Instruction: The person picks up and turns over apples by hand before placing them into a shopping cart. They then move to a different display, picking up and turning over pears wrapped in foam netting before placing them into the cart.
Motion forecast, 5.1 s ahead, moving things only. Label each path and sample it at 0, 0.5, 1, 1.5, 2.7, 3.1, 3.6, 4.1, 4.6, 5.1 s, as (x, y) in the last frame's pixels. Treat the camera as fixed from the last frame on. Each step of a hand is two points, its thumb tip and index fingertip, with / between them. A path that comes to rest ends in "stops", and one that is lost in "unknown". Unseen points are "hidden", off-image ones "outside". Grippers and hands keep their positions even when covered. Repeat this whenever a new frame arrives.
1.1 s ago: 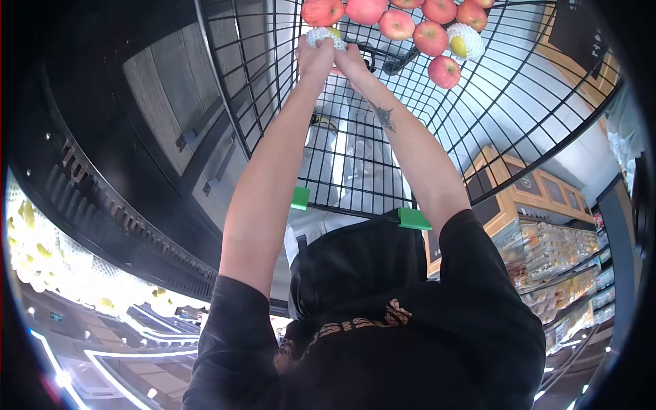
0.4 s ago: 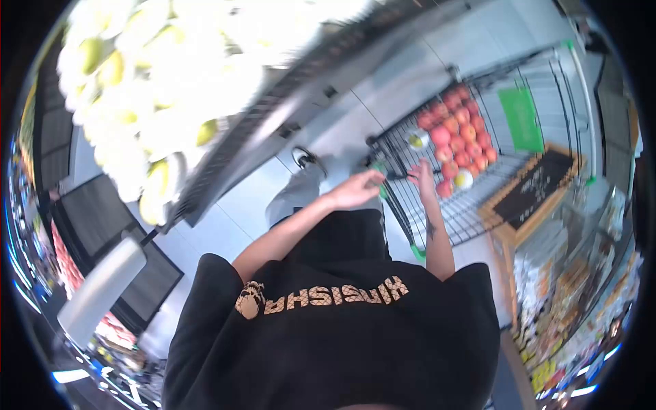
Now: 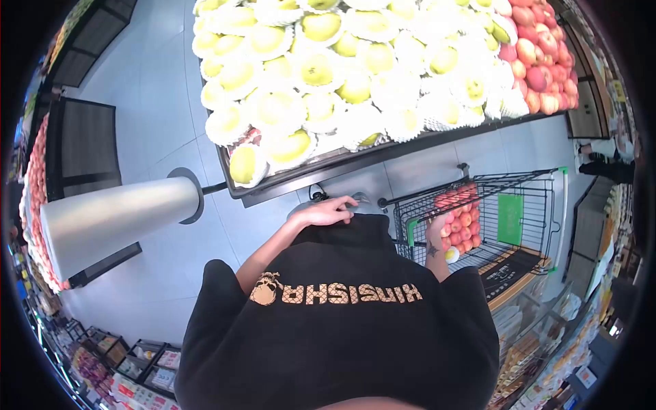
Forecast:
green pear in white foam net: (277, 111) (277, 111) (277, 111) (277, 111) (334, 189) (333, 204) (387, 238) (452, 268) (434, 241) (438, 238)
left hand: (350, 215)/(355, 206) (357, 201)/(364, 189) (360, 158)/(364, 148) (304, 117)/(259, 86) (337, 223)/(314, 154) (325, 211)/(321, 172) (389, 253)/(396, 213) (463, 272)/(461, 263) (443, 243)/(436, 237) (439, 249)/(432, 247)
right hand: (455, 208)/(446, 206) (475, 214)/(470, 215) (474, 211)/(476, 215) (469, 207)/(478, 210) (343, 220)/(339, 152) (328, 242)/(338, 177) (375, 257)/(401, 221) (456, 273)/(452, 269) (442, 241)/(430, 238) (436, 243)/(425, 238)

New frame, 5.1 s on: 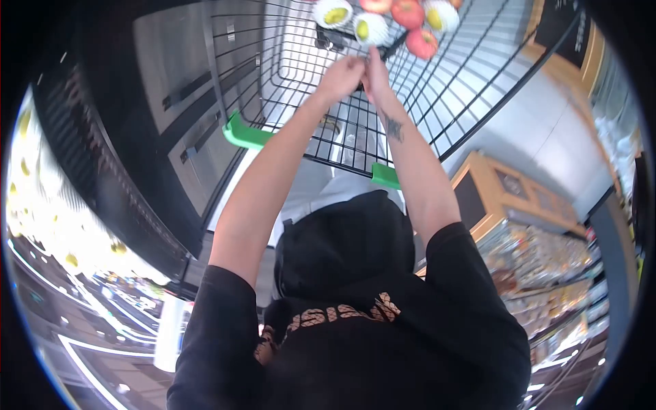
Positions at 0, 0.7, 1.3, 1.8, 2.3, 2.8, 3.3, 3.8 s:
green pear in white foam net: (100, 256) (100, 256) (100, 256) (100, 256) (99, 276) (127, 308) (125, 311) (126, 318)
left hand: (366, 64)/(362, 65) (191, 252)/(182, 233) (126, 285)/(120, 287) (104, 261)/(96, 269) (105, 278)/(96, 282) (133, 326)/(124, 290) (136, 334)/(115, 311) (139, 344)/(120, 316)
right hand: (371, 46)/(356, 53) (228, 99)/(245, 64) (229, 102)/(240, 68) (103, 268)/(91, 271) (100, 279)/(87, 285) (144, 325)/(112, 311) (145, 325)/(113, 305) (141, 336)/(109, 312)

